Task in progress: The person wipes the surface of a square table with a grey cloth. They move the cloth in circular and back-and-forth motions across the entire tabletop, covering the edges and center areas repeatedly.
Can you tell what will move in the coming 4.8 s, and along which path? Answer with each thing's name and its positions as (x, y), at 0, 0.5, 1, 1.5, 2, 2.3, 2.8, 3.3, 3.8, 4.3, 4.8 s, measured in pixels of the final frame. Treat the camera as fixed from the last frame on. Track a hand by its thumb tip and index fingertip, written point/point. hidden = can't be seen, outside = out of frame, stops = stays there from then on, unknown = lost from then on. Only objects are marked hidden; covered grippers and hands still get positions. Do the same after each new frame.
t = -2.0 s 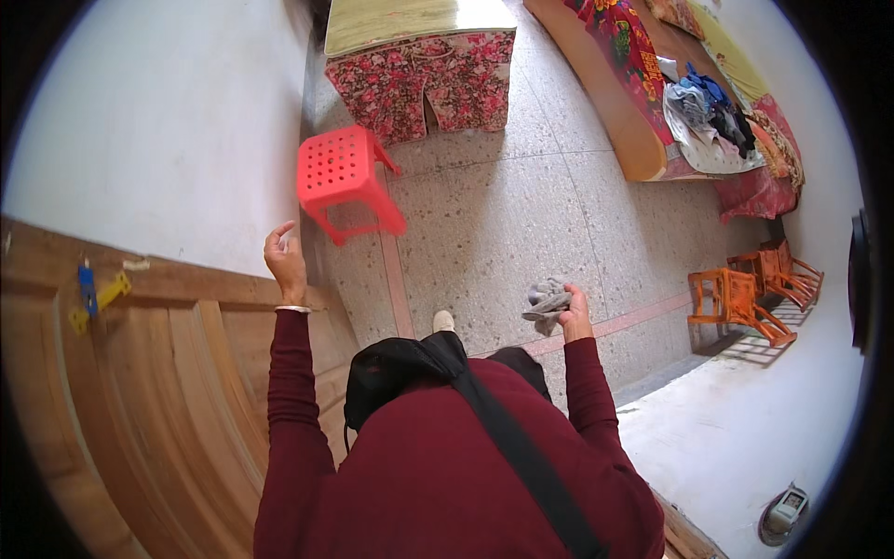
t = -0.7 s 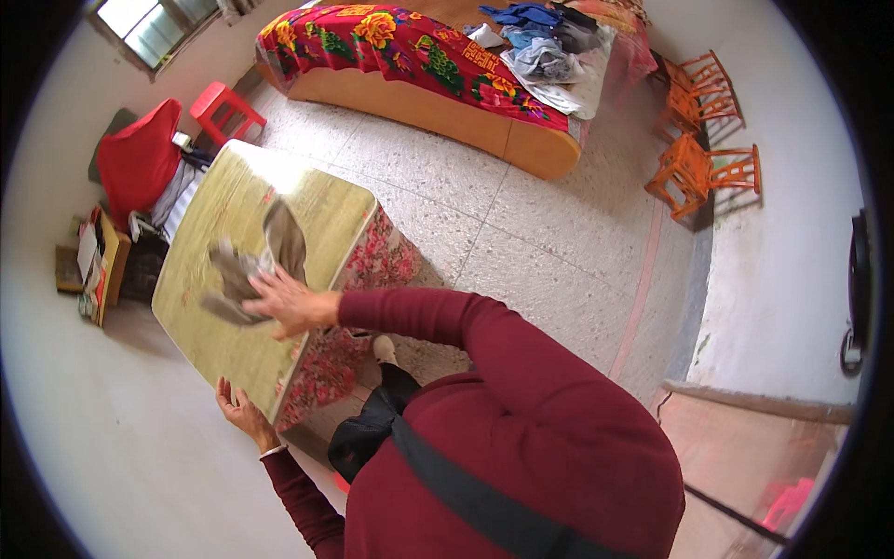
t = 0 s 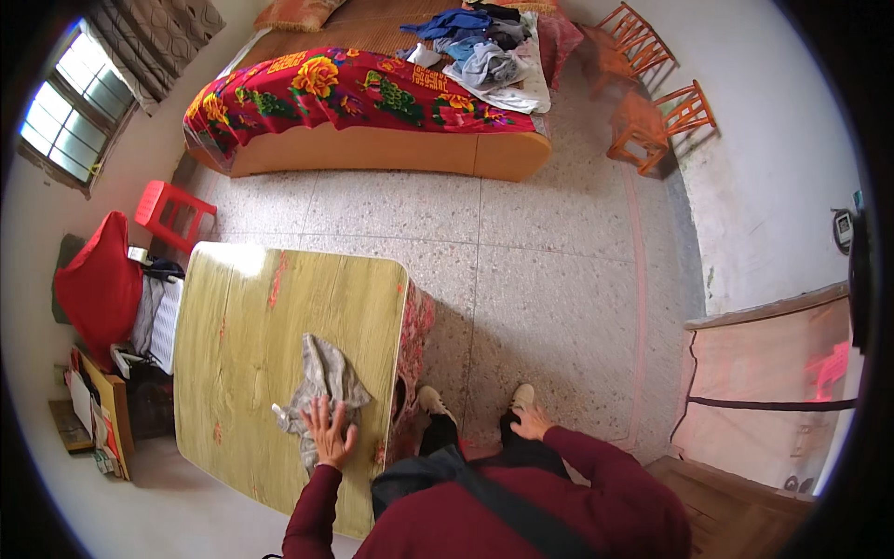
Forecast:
grey cloth: (323, 395) (322, 391) (327, 394) (324, 393) (347, 469) (331, 420) (355, 487) (331, 408) (349, 486) (329, 460) (248, 442)
left hand: (350, 425)/(339, 402) (345, 427)/(336, 400) (341, 428)/(331, 400) (340, 407)/(326, 382) (356, 482)/(350, 457) (355, 415)/(338, 395) (370, 506)/(365, 483) (364, 407)/(339, 384) (356, 502)/(348, 482) (353, 467)/(341, 447) (266, 428)/(247, 419)
right hand: (512, 426)/(514, 409) (523, 428)/(535, 407) (522, 421)/(533, 399) (504, 412)/(515, 389) (523, 416)/(534, 394) (509, 409)/(519, 385) (486, 401)/(492, 379) (485, 400)/(490, 377) (479, 402)/(483, 379) stops

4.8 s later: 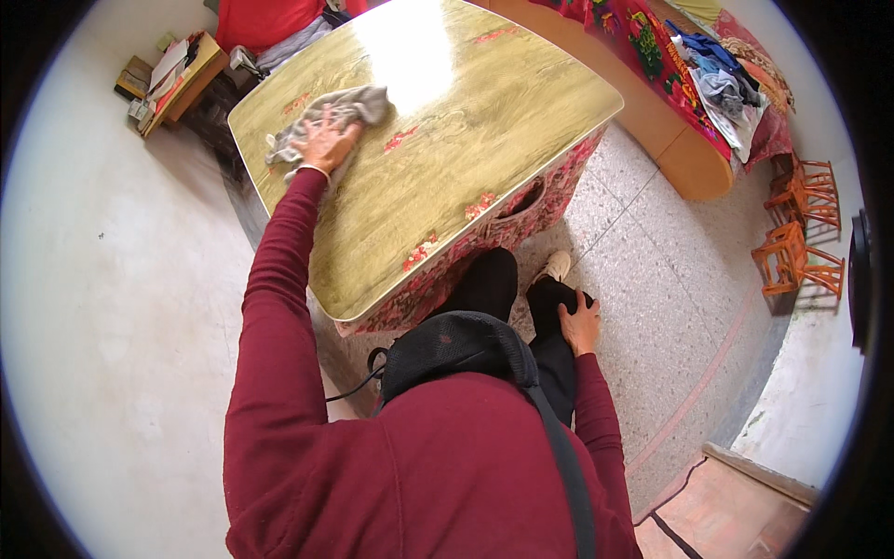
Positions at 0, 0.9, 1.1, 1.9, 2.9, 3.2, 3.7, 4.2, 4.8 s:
grey cloth: (328, 124) (403, 126) (378, 180) (383, 193) (331, 178) (347, 116) (302, 166) (413, 148) (378, 155)
left hand: (361, 127)/(346, 114) (422, 162)/(422, 140) (366, 211)/(372, 185) (359, 223)/(375, 198) (327, 190)/(332, 164) (375, 126)/(364, 109) (309, 174)/(305, 150) (437, 193)/(439, 172) (391, 161)/(395, 138)
right hand: (562, 307)/(580, 290) (547, 294)/(564, 276) (538, 287)/(553, 267) (530, 284)/(543, 263) (537, 285)/(550, 265) (536, 281)/(549, 261) (540, 285)/(552, 265) (535, 281)/(547, 262) (535, 279)/(547, 261)

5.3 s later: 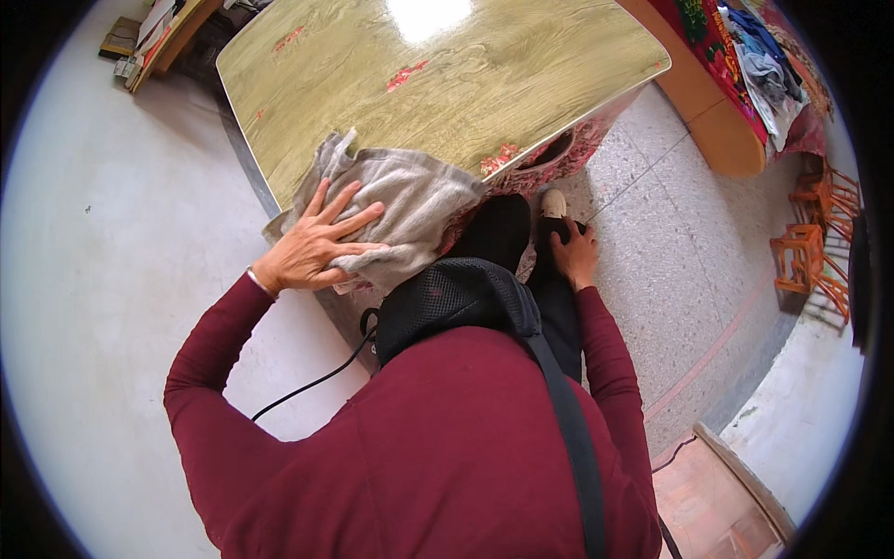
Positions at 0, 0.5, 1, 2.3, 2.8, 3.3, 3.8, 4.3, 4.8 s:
grey cloth: (377, 207) (511, 111) (496, 135) (390, 118) (458, 13) (366, 122) (456, 35) (291, 87) (458, 77)
left hand: (350, 267)/(389, 249) (550, 113)/(567, 91) (497, 169)/(522, 138) (380, 136)/(395, 105) (500, 30)/(488, 7) (344, 139)/(366, 110) (491, 73)/(490, 49) (299, 85)/(294, 64) (475, 131)/(495, 94)

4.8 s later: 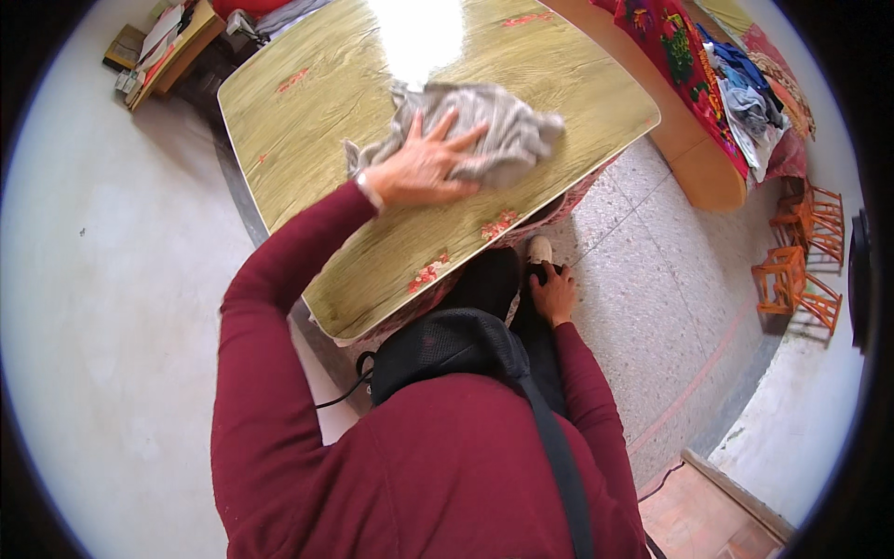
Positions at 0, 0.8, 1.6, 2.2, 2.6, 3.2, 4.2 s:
grey cloth: (461, 137) (391, 169) (421, 164) (353, 146) (381, 162) (507, 116) (449, 200)
left hand: (475, 192)/(495, 155) (408, 220)/(418, 182) (430, 210)/(448, 181) (380, 165)/(384, 130) (298, 142)/(279, 124) (301, 158)/(279, 140) unknown
right hand: (533, 279)/(544, 262) (536, 278)/(549, 261) (541, 278)/(553, 263) (553, 265)/(567, 249) (397, 177)/(396, 134) (471, 110)/(491, 85) (422, 231)/(420, 190)

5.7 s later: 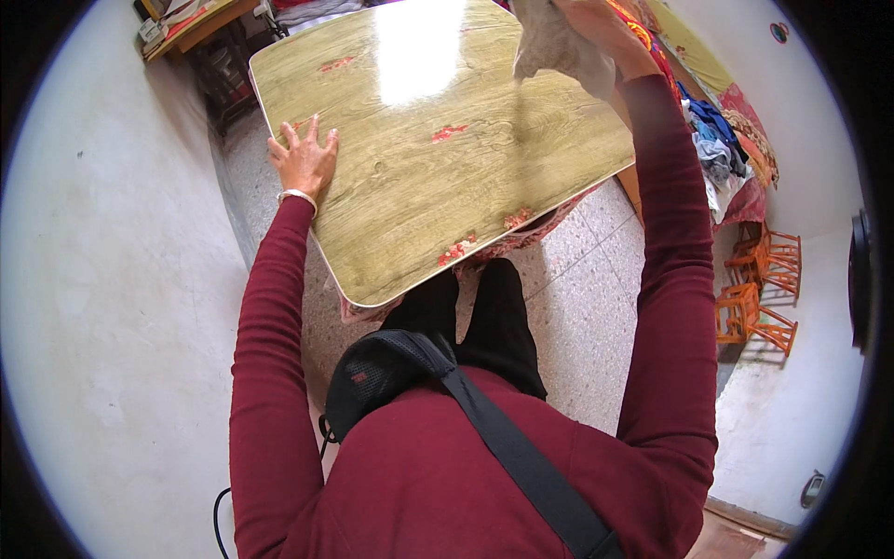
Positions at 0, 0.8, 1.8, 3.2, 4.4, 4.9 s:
grey cloth: (562, 45) (477, 168) (537, 140) (578, 146) (447, 194) (428, 132)
right hand: outside (465, 190)/(469, 152) (513, 127)/(526, 107) (557, 131)/(573, 117) (437, 219)/(416, 193) (417, 144)/(393, 116)

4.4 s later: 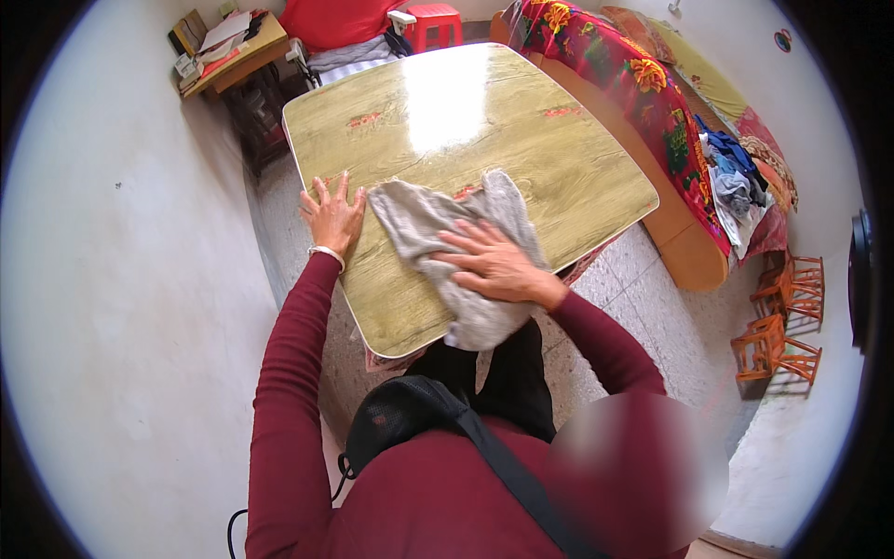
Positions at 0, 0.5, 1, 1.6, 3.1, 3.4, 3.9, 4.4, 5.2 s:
grey cloth: (468, 252) (452, 189) (495, 177) (499, 191) (535, 219) (500, 189) (594, 205) (586, 216) (532, 216)
left hand: (361, 193)/(342, 174) (365, 189)/(345, 171) (357, 198)/(348, 176) (359, 199)/(349, 179) (335, 194)/(304, 192) (341, 191)/(310, 186) (336, 196)/(308, 189) stops
right hand: (458, 276)/(439, 250) (442, 200)/(418, 173) (460, 170)/(466, 146) (478, 185)/(478, 161) (524, 217)/(518, 194) (457, 192)/(458, 168) (589, 197)/(596, 180) (588, 208)/(616, 194) (488, 220)/(488, 187)

